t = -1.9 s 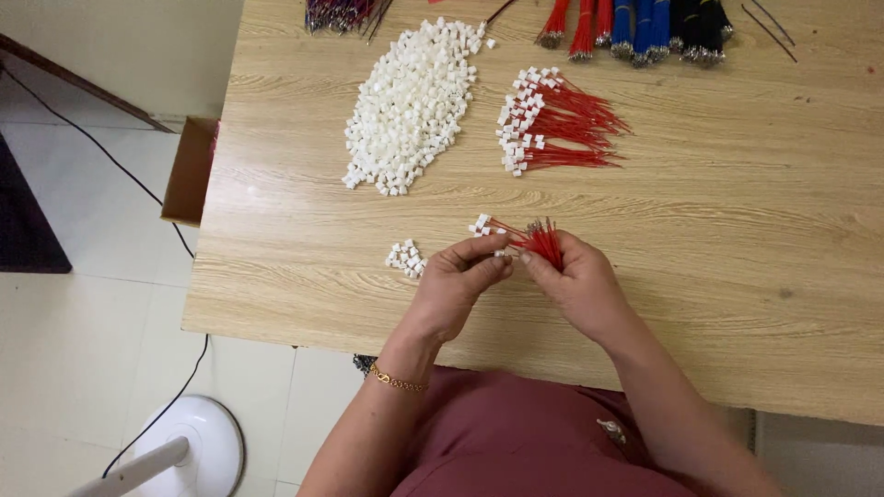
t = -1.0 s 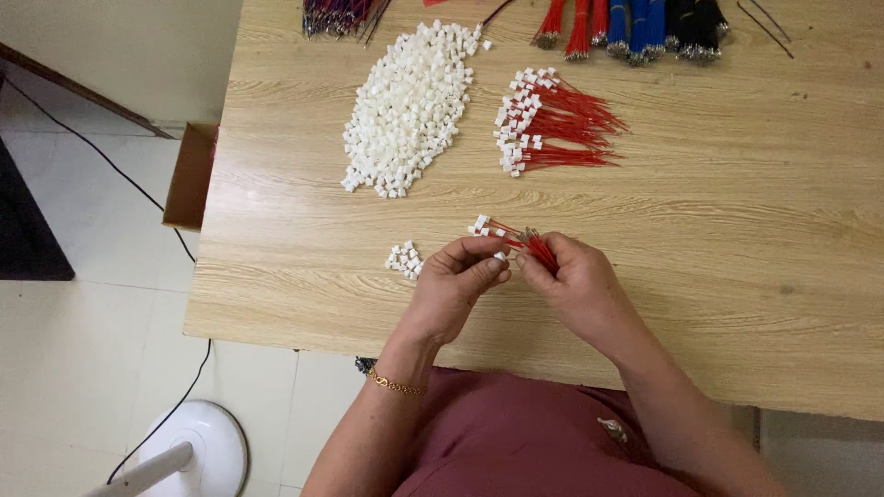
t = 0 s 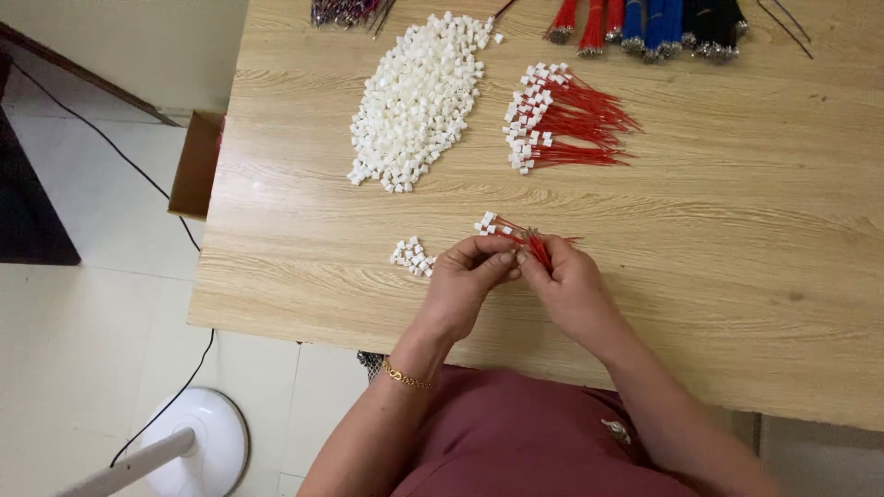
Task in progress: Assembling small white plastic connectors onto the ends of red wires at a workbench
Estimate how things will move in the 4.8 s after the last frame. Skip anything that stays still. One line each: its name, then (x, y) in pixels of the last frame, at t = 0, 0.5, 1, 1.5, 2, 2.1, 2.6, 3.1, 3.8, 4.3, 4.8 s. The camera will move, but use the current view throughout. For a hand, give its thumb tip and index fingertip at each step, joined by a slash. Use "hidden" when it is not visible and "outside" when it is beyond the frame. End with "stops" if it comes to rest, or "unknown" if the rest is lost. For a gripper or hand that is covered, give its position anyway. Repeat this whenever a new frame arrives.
bundle of red wires with metal terminals: (539, 250) (617, 208) (553, 241) (536, 251) (546, 258) (549, 255) (551, 257) (551, 258) (536, 260) (540, 258) (610, 227)
small white plastic connector: hidden hidden hidden (494, 246) (511, 258) (513, 256) (502, 252) (507, 255) (512, 258) (511, 255) (506, 232)
left hand: (511, 256)/(512, 243) (449, 230)/(453, 208) (446, 285)/(444, 270) (490, 258)/(496, 239) (507, 259)/(512, 253) (508, 258)/(516, 251) (495, 256)/(501, 244) (497, 260)/(501, 249) (507, 263)/(510, 253) (506, 258)/(508, 246) (501, 243)/(507, 241)
right hand: (523, 253)/(527, 258) (604, 208)/(589, 213) (537, 245)/(536, 259) (520, 256)/(522, 266) (522, 260)/(523, 258) (527, 255)/(528, 255) (528, 254)/(529, 264) (525, 256)/(538, 272) (522, 265)/(531, 258) (517, 258)/(529, 257) (593, 216)/(580, 221)

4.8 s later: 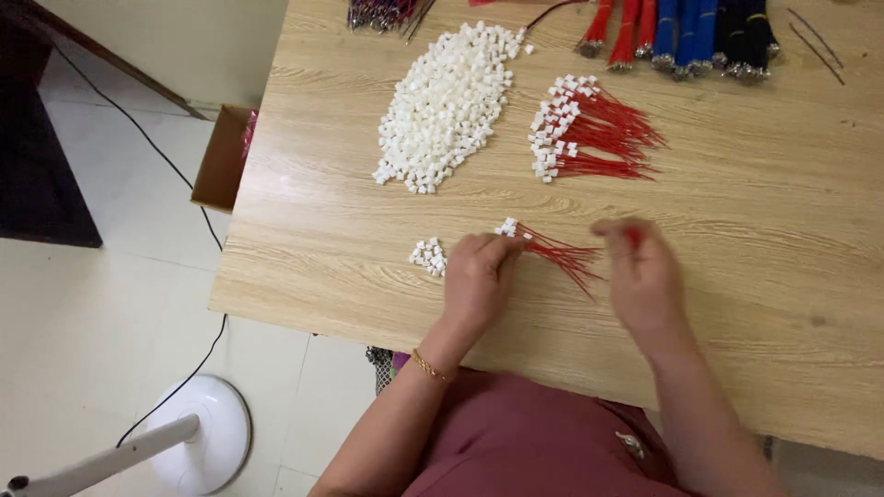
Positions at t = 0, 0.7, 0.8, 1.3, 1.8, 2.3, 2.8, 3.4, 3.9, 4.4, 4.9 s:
bundle of red wires with metal terminals: (633, 237) (575, 255) (575, 254) (565, 260) (567, 262) (576, 264) (574, 267) (576, 271) (570, 270) (603, 246) (598, 247)
small white plastic connector: hidden (456, 257) (465, 257) (520, 257) (532, 258) (530, 257) (516, 254) (531, 261) (534, 264) (527, 238) (507, 268)
left hand: (520, 248)/(527, 246) (458, 263)/(453, 253) (456, 260)/(455, 256) (516, 266)/(523, 253) (530, 260)/(532, 255) (524, 259)/(528, 250) (511, 254)/(517, 244) (521, 265)/(526, 256) (524, 266)/(530, 256) (524, 251)/(532, 241) (448, 261)/(446, 240)
right hand: (616, 226)/(602, 230) (553, 262)/(556, 263) (554, 260)/(555, 262) (541, 264)/(543, 270) (547, 263)/(547, 262) (547, 268)/(549, 264) (546, 268)/(547, 262) (552, 272)/(558, 273) (549, 271)/(559, 276) (585, 242)/(582, 246) (587, 246)/(587, 247)

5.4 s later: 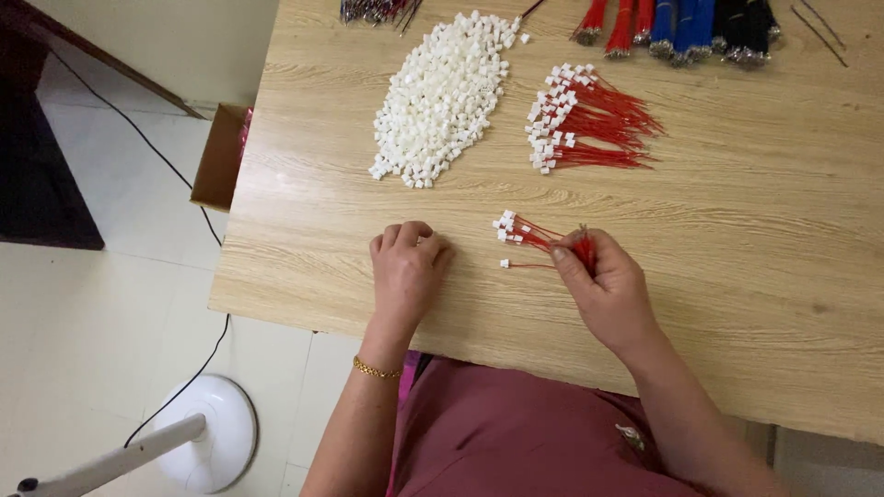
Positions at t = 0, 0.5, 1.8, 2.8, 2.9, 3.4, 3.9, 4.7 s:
bundle of red wires with metal terminals: (583, 248) (567, 261) (562, 265) (566, 259) (566, 260) (555, 264) (634, 229) (572, 262)
small white plastic connector: hidden (534, 257) (527, 259) (526, 257) (527, 259) (532, 262) (501, 254) hidden
left hand: (448, 254)/(443, 248) (536, 259)/(538, 250) (521, 256)/(536, 249) (522, 262)/(528, 246) (524, 264)/(528, 248) (533, 267)/(534, 252) (457, 237)/(455, 214) (510, 259)/(520, 249)
right hand: (563, 249)/(563, 250) (541, 262)/(540, 253) (542, 268)/(555, 267) (542, 262)/(554, 263) (540, 261)/(552, 264) (539, 270)/(542, 271) (620, 228)/(611, 226) (544, 267)/(545, 260)

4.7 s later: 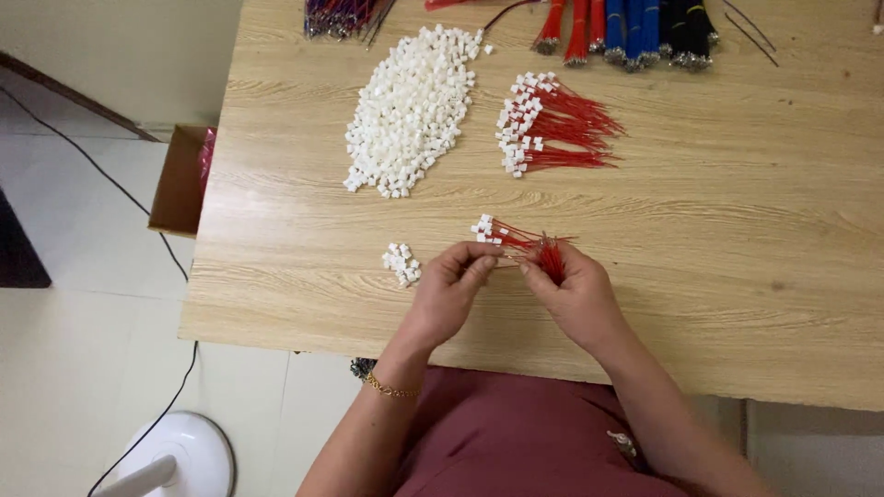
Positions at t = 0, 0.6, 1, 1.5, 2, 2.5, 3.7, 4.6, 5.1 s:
bundle of red wires with metal terminals: (551, 260) (548, 265) (540, 263) (528, 272) (526, 266) (668, 212) (556, 272) (526, 238) (523, 251)
small bunch of red wires with white connectors: (514, 236) (514, 236) (514, 236) (514, 236) (514, 236) (514, 236) (526, 202) (536, 170) (536, 170)
small white plastic connector: (497, 255) (504, 263) (502, 262) (507, 261) (507, 256) (501, 233) hidden hidden hidden
left hand: (491, 261)/(500, 251) (493, 255)/(507, 252) (490, 254)/(506, 252) (501, 258)/(511, 254) (502, 254)/(511, 252) (508, 255)/(503, 237) (447, 258)/(433, 221) (456, 246)/(457, 233) (497, 255)/(499, 250)
right hand: (525, 267)/(525, 260) (517, 270)/(526, 268) (515, 269)/(526, 268) (520, 277)/(526, 265) (512, 268)/(520, 260) (645, 208)/(629, 211) (529, 211)/(520, 214) (509, 246)/(515, 256) (510, 262)/(513, 265)

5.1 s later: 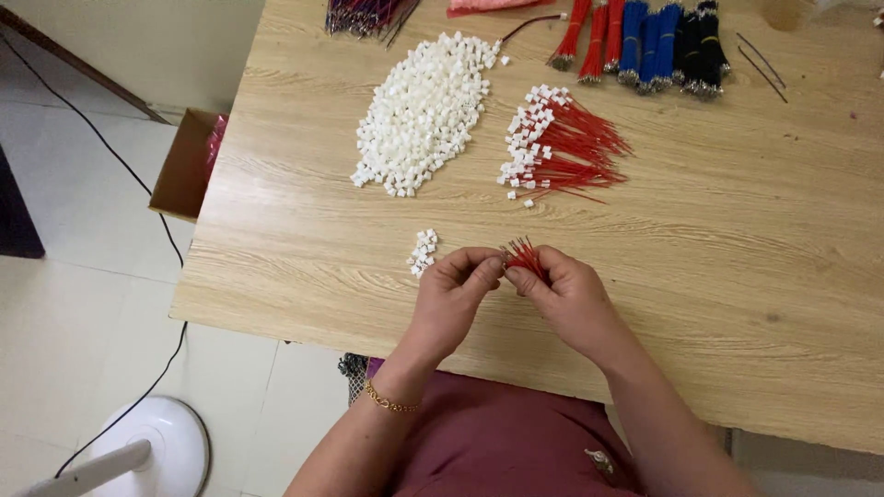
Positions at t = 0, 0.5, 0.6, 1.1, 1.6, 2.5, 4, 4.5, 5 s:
bundle of red wires with metal terminals: (526, 260) (538, 256) (538, 257) (540, 261) (538, 261) (589, 237) (547, 255) (551, 259) (551, 267)
left hand: (499, 261)/(501, 257) (486, 255)/(499, 240) (485, 255)/(496, 239) (496, 260)/(505, 245) (500, 264)/(507, 249) (496, 260)/(490, 243) (506, 258)/(510, 260) stops
right hand: (512, 269)/(515, 273) (517, 260)/(519, 265) (516, 262)/(518, 265) (519, 270)/(528, 279) (523, 266)/(528, 275) (572, 238)/(560, 247) (528, 261)/(528, 272) (523, 274)/(526, 269) (527, 277)/(529, 275)

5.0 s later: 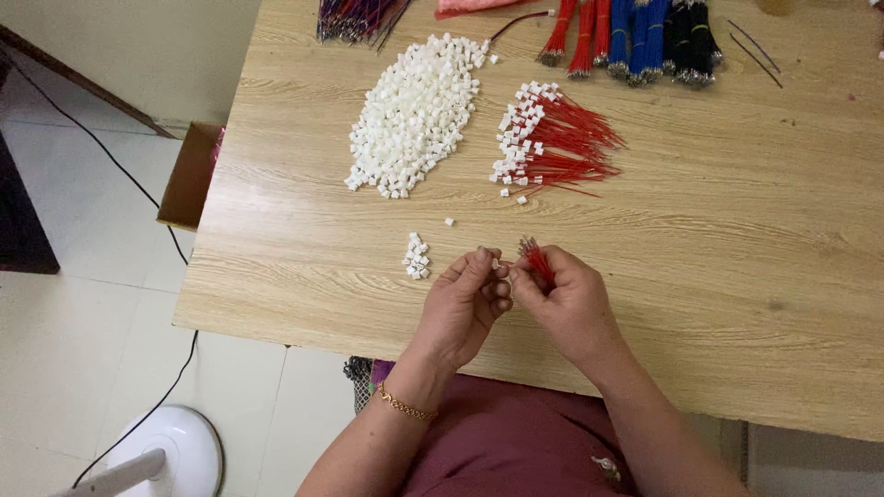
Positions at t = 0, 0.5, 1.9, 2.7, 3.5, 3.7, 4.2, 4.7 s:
bundle of red wires with metal terminals: (539, 262) (529, 265) (564, 238) (532, 247) (549, 254) (544, 256) (541, 259) (531, 264)
small white plastic connector: (495, 262) (503, 265) (485, 248) hidden (479, 239) stops
small white plastic connector: (449, 221) (449, 221) (449, 221) (503, 249) (508, 253) (507, 253) (506, 259) (511, 261)
left hand: (487, 252)/(500, 258) (494, 255)/(498, 254) (482, 249)/(482, 242) (503, 256)/(504, 242) (505, 261)/(507, 244) (500, 261)/(504, 248) (496, 258)/(507, 248) (509, 258)/(518, 248)
right hand: (514, 273)/(517, 271) (512, 272)/(521, 271) (554, 235)/(543, 238) (528, 254)/(524, 264) (532, 262)/(535, 273) (525, 263)/(530, 270) stops

